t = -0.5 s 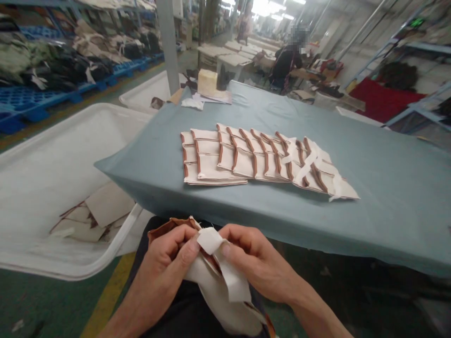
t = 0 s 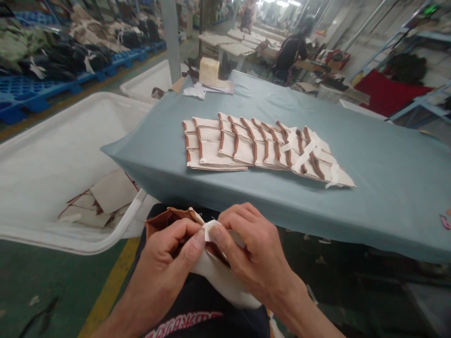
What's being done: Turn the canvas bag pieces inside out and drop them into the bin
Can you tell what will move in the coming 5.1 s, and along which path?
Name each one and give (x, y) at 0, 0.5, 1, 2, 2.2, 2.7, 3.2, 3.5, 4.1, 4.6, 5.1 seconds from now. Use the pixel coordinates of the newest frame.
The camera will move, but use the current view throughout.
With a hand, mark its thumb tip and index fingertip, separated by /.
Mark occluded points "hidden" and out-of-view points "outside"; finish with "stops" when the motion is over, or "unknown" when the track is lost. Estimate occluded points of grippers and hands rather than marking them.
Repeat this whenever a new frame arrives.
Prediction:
white fabric strip: (212, 232) (217, 243) (212, 241) (213, 243) (213, 247) (221, 253) (219, 257) (217, 260) (215, 265) (218, 267) (214, 285)
cream canvas bag piece with brown lining: (208, 268) (199, 256) (200, 256) (209, 265) (206, 265) (205, 266) (204, 266) (204, 269) (204, 275) (206, 274) (202, 282)
left hand: (205, 232)/(206, 250) (204, 225)/(203, 253) (203, 228)/(189, 257) (207, 237)/(201, 255) (209, 244)/(206, 256) (205, 249)/(212, 257) (207, 248)/(210, 256) (206, 248)/(211, 256) (209, 252)/(213, 260) (203, 249)/(215, 255) (199, 264)/(203, 282)
right hand: (212, 224)/(220, 250) (209, 238)/(212, 247) (210, 240)/(220, 249) (204, 252)/(218, 251) (212, 250)/(216, 250) (216, 246)/(215, 257) (216, 249)/(216, 257) (217, 252)/(216, 257) (214, 251)/(215, 253) (215, 247)/(217, 248) (205, 269)/(218, 266)

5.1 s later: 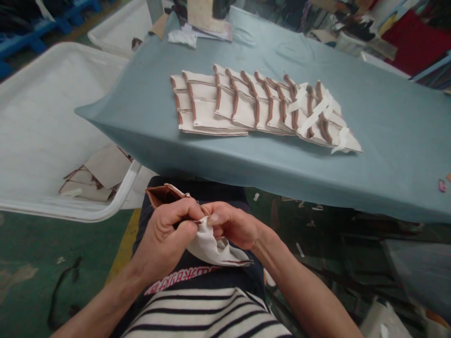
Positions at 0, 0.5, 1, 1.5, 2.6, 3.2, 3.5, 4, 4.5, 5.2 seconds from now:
white fabric strip: (210, 241) (207, 233) (213, 242) (204, 237) (202, 261) (199, 274) (177, 284) (188, 242) (180, 252) (164, 258)
cream canvas bag piece with brown lining: (197, 239) (195, 234) (198, 247) (196, 240) (197, 235) (204, 238) (190, 238) (207, 217) (202, 229) (192, 239)
left hand: (193, 224)/(198, 239) (186, 211)/(196, 222) (186, 215)/(202, 225) (183, 214)/(199, 219) (190, 229)/(178, 243) (190, 237)/(161, 256) (158, 228)/(118, 262) (191, 235)/(196, 196) (208, 192)/(206, 204) (179, 192)/(190, 209)
right hand: (199, 227)/(214, 226) (203, 193)/(216, 201) (186, 224)/(204, 211) (208, 221)/(216, 220) (209, 228)/(203, 240) (213, 227)/(222, 224) (216, 214)/(226, 209) (223, 194)/(233, 203) (217, 187)/(223, 195) (206, 194)/(210, 201)

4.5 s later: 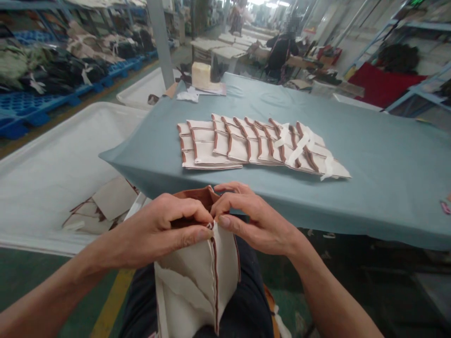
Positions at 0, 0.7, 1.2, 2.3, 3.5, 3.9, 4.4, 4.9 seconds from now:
white fabric strip: (181, 286) (167, 292) (163, 294) hidden hidden hidden hidden hidden
cream canvas bag piece with brown lining: (201, 263) (192, 272) (187, 276) (195, 264) (208, 266) (208, 271) (196, 273) (205, 269)
left hand: (207, 226)/(205, 237) (183, 227)/(191, 243) (177, 238)/(191, 244) (161, 240)/(144, 270) (204, 227)/(206, 242) (198, 234)/(191, 254) (185, 236)/(199, 245) (187, 242)/(172, 261)
right hand: (215, 222)/(220, 229) (205, 229)/(208, 235) (199, 234)/(202, 241) (216, 234)/(227, 237) (203, 240)/(220, 239) (217, 237)/(219, 242) (208, 242)/(210, 244) (211, 243)/(210, 247)

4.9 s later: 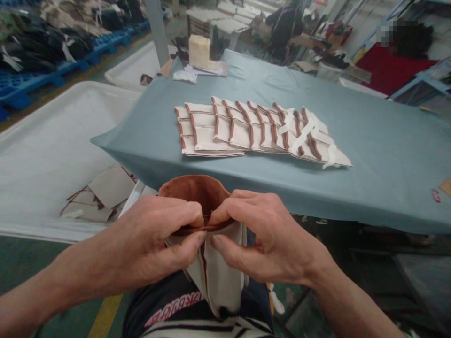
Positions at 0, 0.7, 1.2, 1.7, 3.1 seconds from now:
cream canvas bag piece with brown lining: (211, 255) (211, 251) (202, 254) (201, 255) (197, 262)
left hand: (191, 229)/(177, 248) (189, 223)/(199, 220) (204, 212)/(200, 225) (192, 206)/(190, 218) (187, 208)/(192, 224)
right hand: (217, 230)/(216, 234) (211, 225)/(231, 230) (214, 219)/(225, 226) (209, 214)/(217, 222) (205, 216)/(207, 219)

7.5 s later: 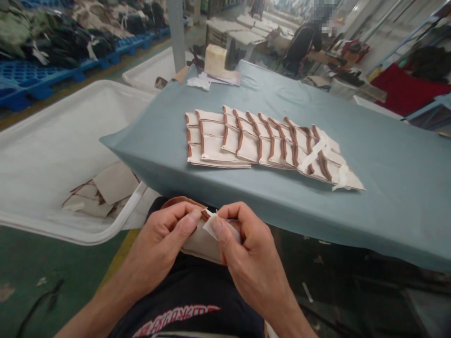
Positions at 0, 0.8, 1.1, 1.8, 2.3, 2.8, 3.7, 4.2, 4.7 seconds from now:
cream canvas bag piece with brown lining: (199, 240) (192, 243) (191, 241) (176, 227) (192, 273) (204, 269) (215, 272) (205, 268) (197, 295)
white fabric strip: (217, 228) (211, 228) (209, 226) (207, 225) (209, 283) (216, 298) (214, 299) (210, 304) (203, 318)
left hand: (203, 213)/(206, 229) (191, 216)/(197, 227) (190, 215)/(196, 225) (184, 227)/(190, 229) (192, 243)/(187, 250) (193, 248)/(192, 253) (188, 239)/(204, 249) (200, 245)/(192, 263) (194, 276)/(174, 282)
right hand: (213, 218)/(215, 230) (204, 216)/(205, 225) (201, 214)/(201, 223) (193, 219)/(204, 224) (180, 245)/(199, 236) (206, 239)/(203, 247) (194, 248)/(216, 249) (210, 246)/(215, 264) (190, 270)/(207, 280)

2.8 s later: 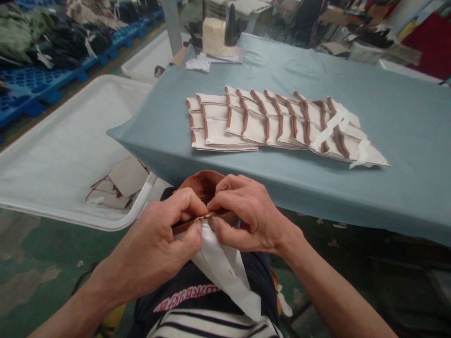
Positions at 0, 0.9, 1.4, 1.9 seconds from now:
cream canvas bag piece with brown lining: (210, 239) (220, 241) (209, 237) (201, 257)
white fabric strip: (225, 270) (223, 270) (220, 275) (213, 285)
left hand: (201, 226)/(201, 231) (196, 219)/(212, 226) (207, 223)/(201, 240) (201, 247)/(185, 256)
right hand: (213, 218)/(211, 226) (200, 223)/(224, 226) (217, 223)/(223, 240) (198, 244)/(216, 254)

